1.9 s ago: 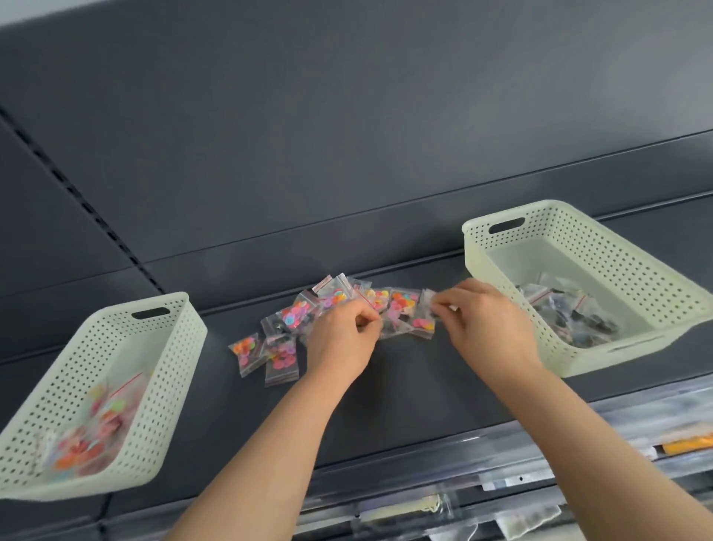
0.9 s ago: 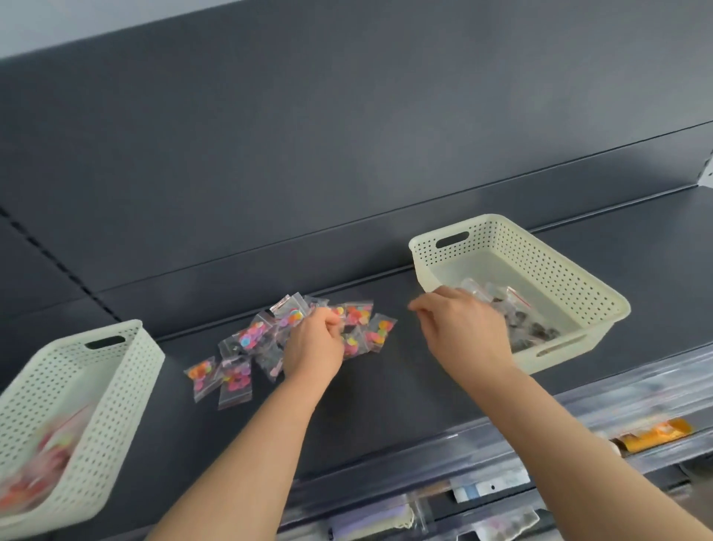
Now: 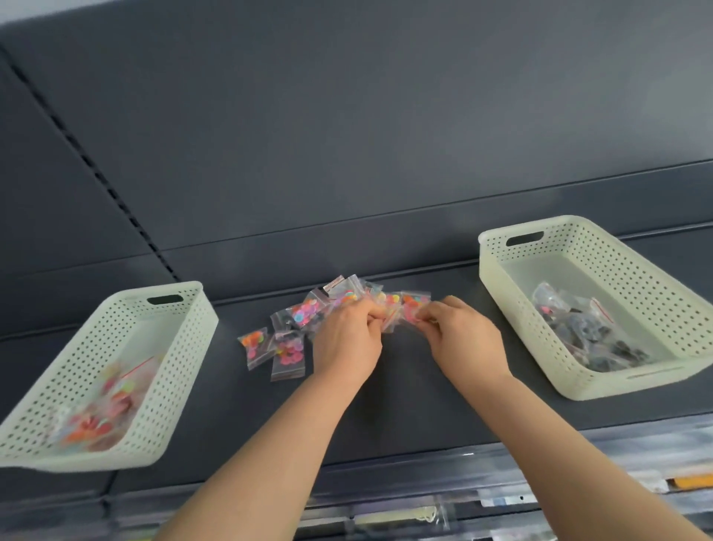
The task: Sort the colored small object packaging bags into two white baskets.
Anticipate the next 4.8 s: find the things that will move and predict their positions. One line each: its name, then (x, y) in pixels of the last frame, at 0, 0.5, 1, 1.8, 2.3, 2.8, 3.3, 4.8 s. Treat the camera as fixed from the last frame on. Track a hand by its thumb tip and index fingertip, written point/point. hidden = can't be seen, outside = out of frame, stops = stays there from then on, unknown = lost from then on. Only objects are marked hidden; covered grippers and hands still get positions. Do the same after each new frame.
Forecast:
bag of colorful buttons: (384, 312) (134, 371) hidden hidden hidden hidden hidden hidden
bag of colorful buttons: (417, 311) (189, 320) hidden hidden hidden hidden hidden hidden
bag of orange and pink buttons: (255, 346) (255, 346) (255, 346) (262, 350) (263, 340) (266, 341) (134, 359) hidden
bag of pink buttons: (289, 356) (289, 356) (289, 356) (291, 361) (285, 361) (298, 371) (213, 338) hidden
bag of dark buttons: hidden hidden hidden hidden hidden hidden (337, 357) (309, 366)
left hand: (373, 316)/(383, 313) (103, 356)/(121, 346) (149, 313)/(166, 302) (245, 354)/(254, 349) (247, 340)/(250, 335) (250, 342)/(252, 338) (103, 346)/(112, 334) (274, 330)/(274, 332)
right hand: (414, 316)/(419, 318) (191, 314)/(195, 319) (209, 313)/(196, 314) (305, 350)/(301, 359) (277, 362)/(295, 360) (283, 370)/(295, 357) (206, 329)/(200, 332) (316, 361)/(315, 360)

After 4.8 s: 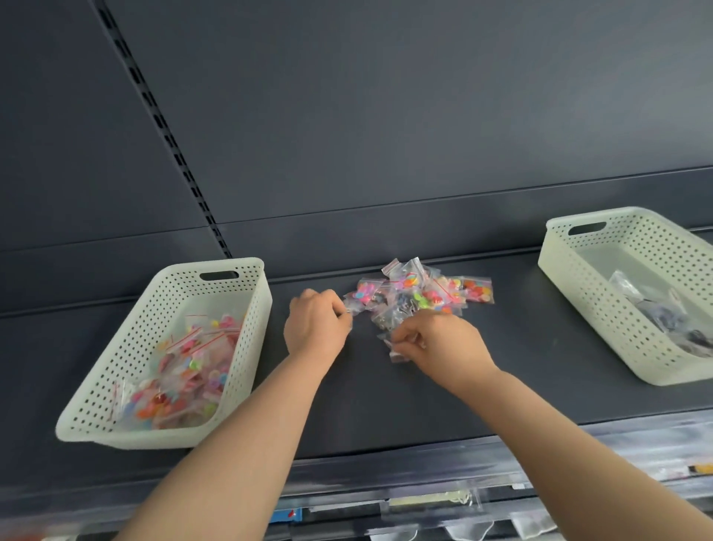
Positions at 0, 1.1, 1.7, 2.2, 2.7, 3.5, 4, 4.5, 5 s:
bag of dark buttons: (396, 346) (642, 292) hidden hidden hidden hidden hidden hidden hidden
bag of dark buttons: hidden (412, 320) (407, 325) (403, 333) (585, 279) hidden hidden hidden hidden
bag of dark buttons: hidden (429, 332) (429, 332) (430, 334) (663, 282) hidden hidden hidden hidden
bag of red and orange buttons: (476, 290) (476, 290) (476, 290) (476, 290) (477, 290) (479, 290) (474, 293) (481, 303) (329, 291)
bag of green and pink buttons: (431, 297) (431, 297) (431, 297) (431, 297) (431, 297) (434, 294) (424, 289) (444, 305) (265, 288)
left hand: (343, 310)/(343, 312) (559, 274)/(562, 267) (391, 326)/(392, 317) (395, 331)/(390, 330) (562, 277)/(560, 284) (424, 298)/(426, 293) (414, 285)/(420, 292) (433, 300)/(445, 292) (242, 287)/(254, 292)
right hand: (397, 342)/(394, 341) (657, 284)/(640, 269) (451, 320)/(437, 318) (441, 333)/(436, 339) (667, 267)/(653, 258) (527, 285)/(508, 281) (489, 291)/(485, 289) (502, 299)/(490, 295) (340, 293)/(330, 296)

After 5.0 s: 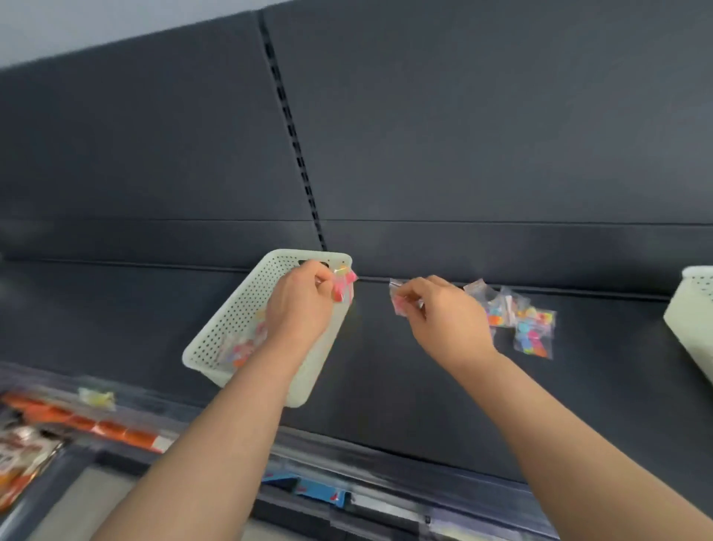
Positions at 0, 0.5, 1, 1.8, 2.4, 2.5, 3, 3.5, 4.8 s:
bag of green and pink buttons: (342, 282) (294, 313) (249, 343) stops
bag of dark buttons: hidden (444, 340) (444, 340) (495, 314) outside outside hidden hidden hidden
bag of dark buttons: hidden hidden hidden (527, 331) outside hidden hidden hidden hidden
bag of colorful buttons: hidden (483, 316) (483, 316) (483, 316) (483, 316) (483, 316) (483, 316) (509, 353) (535, 377)
bag of blue and pink buttons: (534, 341) (534, 341) (534, 341) (534, 341) (534, 341) (534, 341) (534, 341) hidden (570, 384)
left hand: (323, 277)/(332, 283) (273, 290)/(287, 286) (424, 310)/(434, 309) (485, 314)/(491, 312) outside (711, 336)/outside (466, 327)/(470, 306) (436, 319)/(442, 313) (542, 370)/(540, 366)
right hand: (408, 300)/(398, 300) (339, 298)/(326, 294) (513, 341)/(493, 333) (552, 326)/(541, 324) outside outside (565, 346)/(547, 320) (542, 350)/(531, 347) (572, 369)/(571, 365)

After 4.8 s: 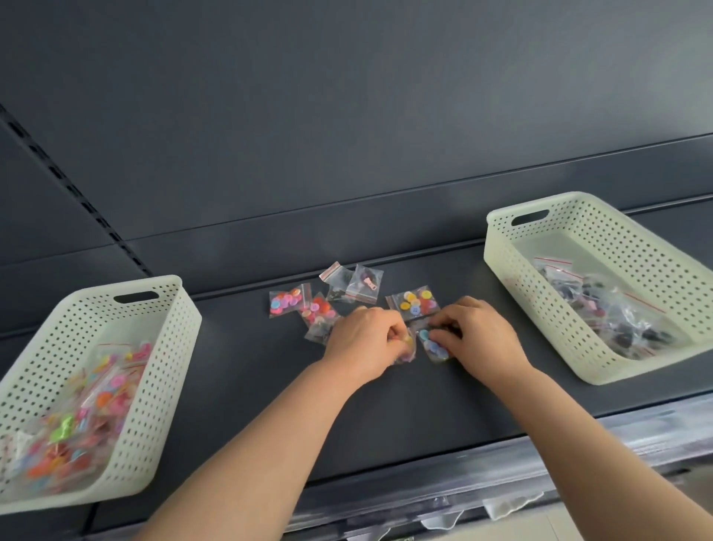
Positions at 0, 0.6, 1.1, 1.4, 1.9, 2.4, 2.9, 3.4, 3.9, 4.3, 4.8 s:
bag of colorful buttons: (405, 346) (383, 311) (108, 378) hidden hidden hidden hidden hidden hidden hidden hidden
bag of blue and pink buttons: (432, 344) (418, 316) (160, 338) hidden hidden hidden hidden hidden hidden hidden hidden
bag of pink and blue buttons: (287, 300) (287, 300) (287, 300) (287, 300) (292, 297) (296, 294) (293, 318) (103, 383) hidden hidden hidden
bag of yellow and red buttons: (416, 302) (416, 302) (416, 302) (416, 302) (406, 315) (396, 329) (360, 327) (171, 343) hidden hidden hidden
bag of dark and pale buttons: (365, 283) (365, 283) (365, 283) (365, 283) (365, 283) (365, 283) (365, 283) (365, 283) (365, 283) (365, 283) (400, 287)
bag of dark buttons: (338, 279) (338, 279) (338, 279) (338, 279) (338, 279) (338, 279) (338, 279) (338, 279) (338, 279) (338, 279) (378, 311)
left hand: (406, 341)/(404, 337) (372, 304)/(373, 313) (52, 382)/(79, 371) (55, 357)/(80, 346) (301, 312)/(314, 312) (291, 319)/(300, 296) (266, 319)/(282, 319) (36, 380)/(66, 360) (162, 318)/(180, 308) (311, 299)/(315, 280) (367, 317)/(371, 313)
right hand: (431, 331)/(430, 326) (438, 305)/(438, 312) (166, 318)/(165, 325) (142, 316)/(133, 317) (388, 306)/(379, 305) (406, 324)/(400, 323) (370, 315)/(363, 320) (190, 321)/(186, 334) (243, 321)/(231, 318) (375, 321)/(363, 319) (394, 303)/(400, 285)

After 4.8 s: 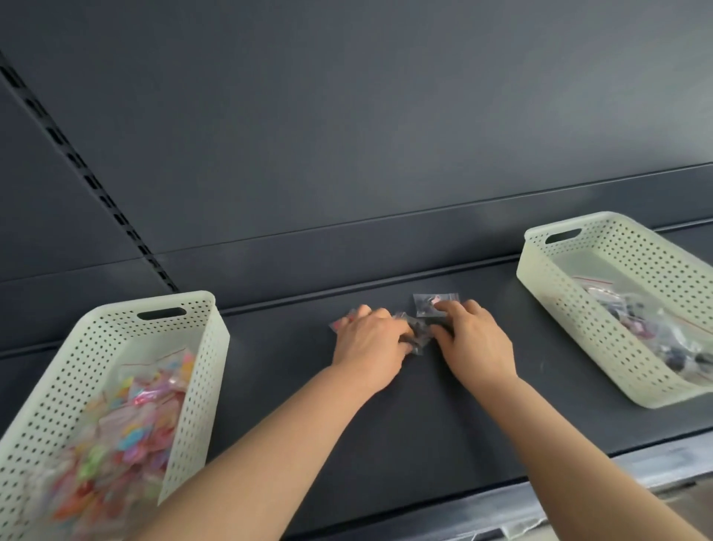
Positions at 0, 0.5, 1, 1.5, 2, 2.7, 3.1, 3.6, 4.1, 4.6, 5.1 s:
white perforated basket: (111, 424) (111, 424) (111, 424) (111, 424) (111, 424) (111, 424) (111, 424) (111, 424) (117, 427) (114, 435) (161, 416)
bag of dark buttons: (414, 329) (407, 329) (554, 279) hidden hidden hidden hidden hidden hidden hidden hidden
bag of dark buttons: (379, 358) (379, 358) (379, 358) (379, 358) (372, 378) (532, 323) (651, 282) hidden hidden hidden hidden
bag of dark buttons: hidden (418, 345) (418, 345) (418, 345) (408, 345) (641, 292) hidden hidden hidden hidden hidden
bag of red buttons: (340, 325) (340, 325) (340, 325) (340, 325) (340, 325) (340, 325) (340, 325) (340, 325) (345, 327) (144, 349) hidden
left hand: (409, 337)/(410, 332) (400, 315)/(396, 324) (548, 276)/(539, 287) (489, 302)/(491, 299) (352, 376)/(358, 376) (504, 320)/(511, 323) (607, 270)/(620, 263) (374, 330)/(379, 317) (164, 414)/(170, 403) (136, 445)/(143, 427) (76, 445)/(43, 428)
right hand: (436, 322)/(439, 303) (448, 306)/(448, 312) (667, 305)/(659, 294) (581, 305)/(565, 297) (411, 342)/(405, 339) (645, 286)/(629, 283) (680, 306)/(656, 301) (459, 325)/(447, 323) (350, 337)/(356, 319) (151, 354)/(153, 349) (191, 401)/(191, 349)

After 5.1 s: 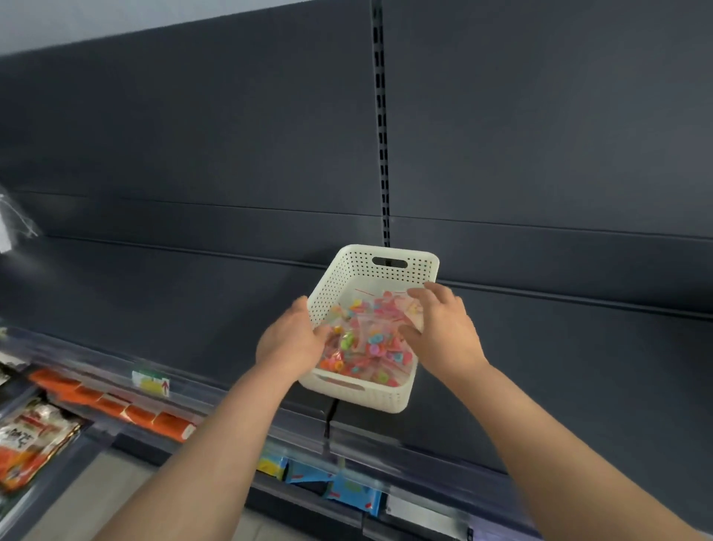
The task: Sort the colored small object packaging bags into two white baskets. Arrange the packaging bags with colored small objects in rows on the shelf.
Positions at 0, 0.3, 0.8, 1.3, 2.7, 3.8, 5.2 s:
white perforated basket: (370, 329) (441, 339) (463, 335) (285, 460) outside outside outside
left hand: (328, 320)/(309, 303) (401, 345)/(374, 320) (431, 348)/(402, 315) (263, 523)/(202, 494) outside outside outside
right hand: (405, 322)/(410, 287) (486, 327)/(485, 304) (511, 330)/(505, 285) (333, 430)/(306, 371) outside outside (16, 274)/(32, 273)

